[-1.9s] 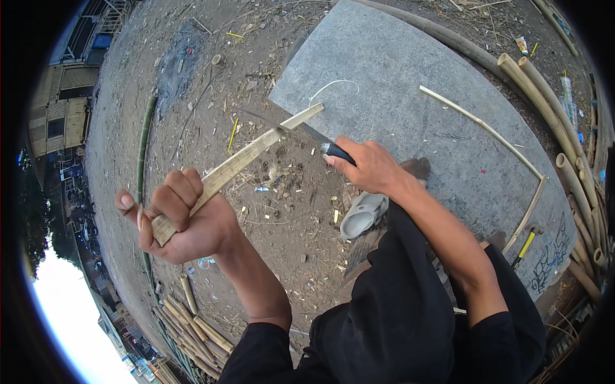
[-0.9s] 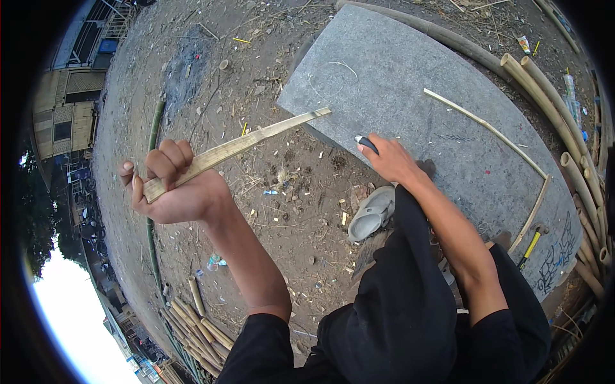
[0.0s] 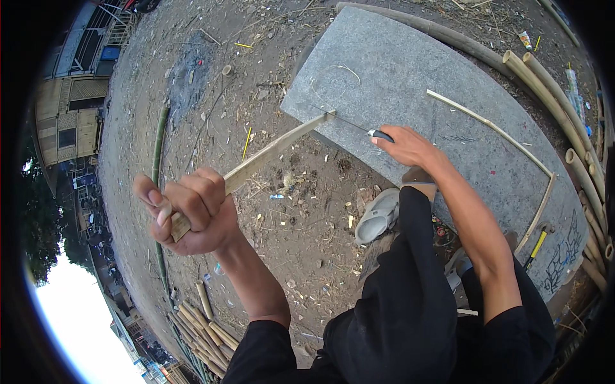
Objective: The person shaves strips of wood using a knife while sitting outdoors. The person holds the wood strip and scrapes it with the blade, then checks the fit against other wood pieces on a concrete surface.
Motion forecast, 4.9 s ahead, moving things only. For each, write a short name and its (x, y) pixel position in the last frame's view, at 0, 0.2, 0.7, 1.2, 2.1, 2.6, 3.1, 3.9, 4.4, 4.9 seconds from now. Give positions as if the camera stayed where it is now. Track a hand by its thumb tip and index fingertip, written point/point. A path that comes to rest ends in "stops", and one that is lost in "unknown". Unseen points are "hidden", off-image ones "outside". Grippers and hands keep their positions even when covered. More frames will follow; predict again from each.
flat bamboo strip: (258, 160) (253, 161) (251, 158) (241, 152) (248, 162) (256, 157) (246, 159) (253, 164) (258, 170) (256, 164)
black-handled knife: (357, 127) (322, 147) (354, 131) (359, 132) (270, 164) (306, 147) (301, 148) (340, 145) (345, 150) (369, 139)
left hand: (155, 216)/(153, 194) (152, 214)/(148, 190) (151, 208)/(147, 187) (141, 187)/(137, 170) (153, 214)/(152, 186) (162, 215)/(155, 183) (146, 189)/(147, 169) (143, 208)/(138, 182) (146, 214)/(143, 186) (149, 205)/(146, 190)
right hand: (369, 139)/(379, 141) (346, 155)/(357, 155) (364, 148)/(372, 149) (372, 150)/(381, 152) (310, 187)/(322, 176) (316, 173)/(329, 166) (329, 174)/(340, 166) (357, 160)/(366, 156) (360, 165)/(370, 161) (384, 155)/(395, 153)

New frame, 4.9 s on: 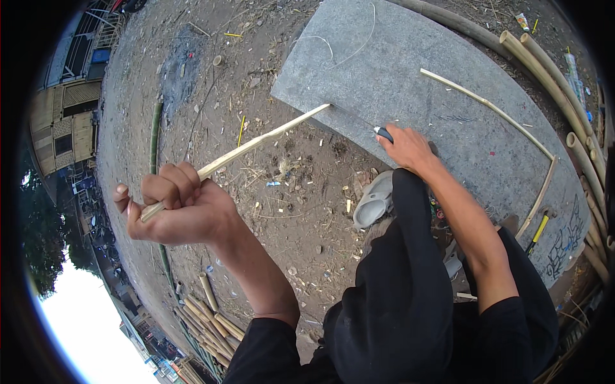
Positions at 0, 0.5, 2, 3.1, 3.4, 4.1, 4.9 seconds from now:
flat bamboo strip: (240, 151) (240, 152) (247, 149) (235, 150) (242, 148) (250, 157) (217, 119)
black-handled knife: (363, 122) (303, 148) (334, 133) (326, 129) (274, 156) (325, 136) (280, 101)
left hand: (136, 201)/(131, 186) (132, 210)/(128, 181) (134, 212)/(130, 189) (123, 212)/(153, 199) (127, 207)/(165, 205) (135, 221)/(174, 221) (111, 158)/(149, 136)
right hand: (380, 137)/(391, 136) (330, 169)/(347, 164) (356, 148)/(365, 145) (336, 152)/(349, 149) (313, 180)/(329, 174) (337, 154)/(348, 151) (317, 152)/(331, 152)

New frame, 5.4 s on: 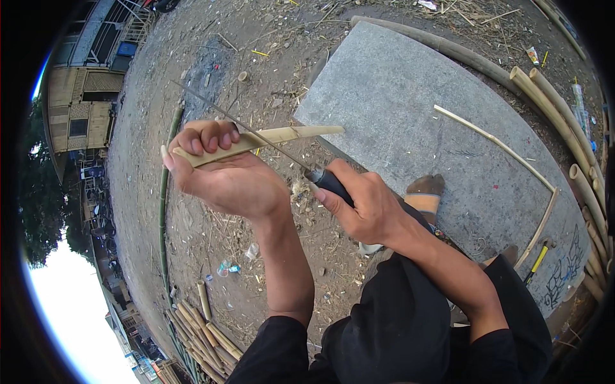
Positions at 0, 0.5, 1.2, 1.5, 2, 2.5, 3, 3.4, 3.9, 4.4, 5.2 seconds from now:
flat bamboo strip: (259, 139) (262, 148) (270, 161) (271, 153) (271, 157) (265, 163) (269, 158) (281, 161) (281, 175) (264, 188) (368, 155)
black-handled knife: (284, 154) (333, 144) (343, 154) (323, 160) (341, 152) (300, 180) (336, 147) (320, 153) (355, 154) (389, 155) (516, 113)
left hand: (165, 157)/(194, 152) (167, 171)/(198, 163) (182, 197)/(212, 186) (171, 194)/(206, 178) (174, 204)/(211, 191) (172, 214)/(207, 193) (168, 211)/(206, 185) (180, 215)/(216, 195) (205, 229)/(237, 209) (201, 252)/(231, 239) (237, 184)/(243, 183)
right hand: (319, 185)/(334, 181) (346, 168)/(362, 171) (352, 174)/(367, 177) (336, 193)/(345, 188) (355, 179)/(367, 180) (334, 199)/(344, 195) (348, 176)/(359, 175) (337, 182)/(351, 182) (370, 176)/(383, 178) (403, 189)/(411, 195) (471, 139)/(482, 143)

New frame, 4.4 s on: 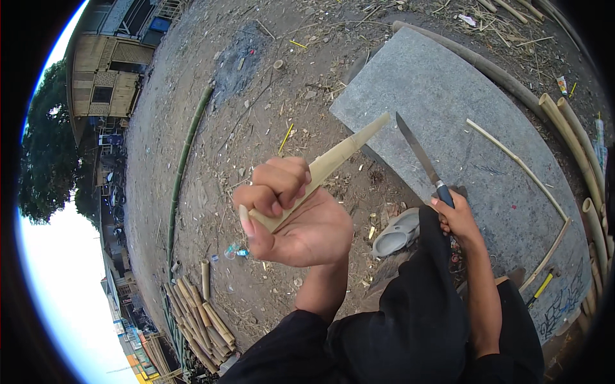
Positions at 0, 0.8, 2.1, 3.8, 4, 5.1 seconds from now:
flat bamboo strip: (325, 165) (409, 157) (332, 124) (319, 145) (330, 146) (331, 138)
black-handled knife: (423, 161) (545, 139) (413, 140) (362, 152) (368, 150) (372, 146)
left hand: (248, 220)/(279, 213) (270, 167)/(277, 166) (268, 125)/(295, 127) (246, 144)/(272, 141) (226, 136)/(261, 133) (226, 112)/(268, 142)
right hand: (432, 197)/(438, 204) (503, 157)/(512, 163) (419, 174)/(428, 169) (395, 183)/(393, 176) (399, 182)/(396, 173) (399, 173)/(398, 166)

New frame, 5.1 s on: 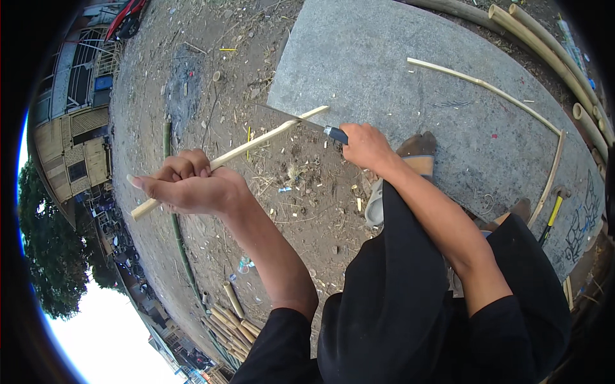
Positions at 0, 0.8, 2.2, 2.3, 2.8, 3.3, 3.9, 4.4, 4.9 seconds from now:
flat bamboo strip: (234, 153) (231, 144) (231, 136) (225, 131) (225, 115) (227, 114) (228, 125) (233, 150) (235, 152)
black-handled knife: (313, 125) (325, 114) (350, 126) (348, 126) (347, 124) (339, 129) (346, 137) (295, 143) (296, 146)
left hand: (132, 182)/(179, 186) (129, 170)/(163, 175) (131, 161)/(154, 161) (129, 151)/(148, 151) (130, 129)/(145, 129) (131, 128)/(145, 129) (129, 143)/(150, 149) (137, 181)/(168, 188) (140, 180)/(173, 187)
right hand: (352, 142)/(349, 135) (362, 137)/(360, 131) (368, 147)/(376, 143) (367, 147)/(375, 142) (364, 145)/(374, 141) (362, 148)/(370, 147) (366, 157)/(373, 155) (319, 158)/(329, 154) (317, 158)/(323, 153)

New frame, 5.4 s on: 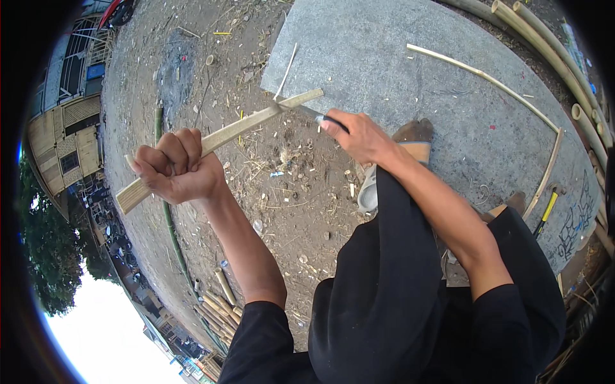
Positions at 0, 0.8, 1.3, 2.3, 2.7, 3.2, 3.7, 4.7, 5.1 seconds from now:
flat bamboo strip: (223, 136) (220, 140) (220, 144) (222, 151) (223, 149) (224, 142) (225, 147) (220, 140) (205, 195)
black-handled knife: (307, 114) (309, 108) (315, 117) (304, 128) (328, 111) (339, 111) (331, 105) (372, 114) (350, 105)
left hand: (128, 164)/(161, 173) (134, 167)/(169, 176) (133, 175)/(164, 183) (135, 185)/(167, 189) (138, 179)/(169, 184) (136, 170)/(169, 179) (136, 178)/(170, 183) (134, 167)/(168, 175) (136, 248)/(168, 250)
right hand: (318, 127)/(330, 130) (329, 125)/(337, 125) (338, 135)/(346, 130) (328, 136)/(336, 133) (350, 127)/(358, 123) (357, 125)/(366, 123) (349, 120)/(358, 118) (384, 129)/(391, 129) (355, 125)/(362, 129)

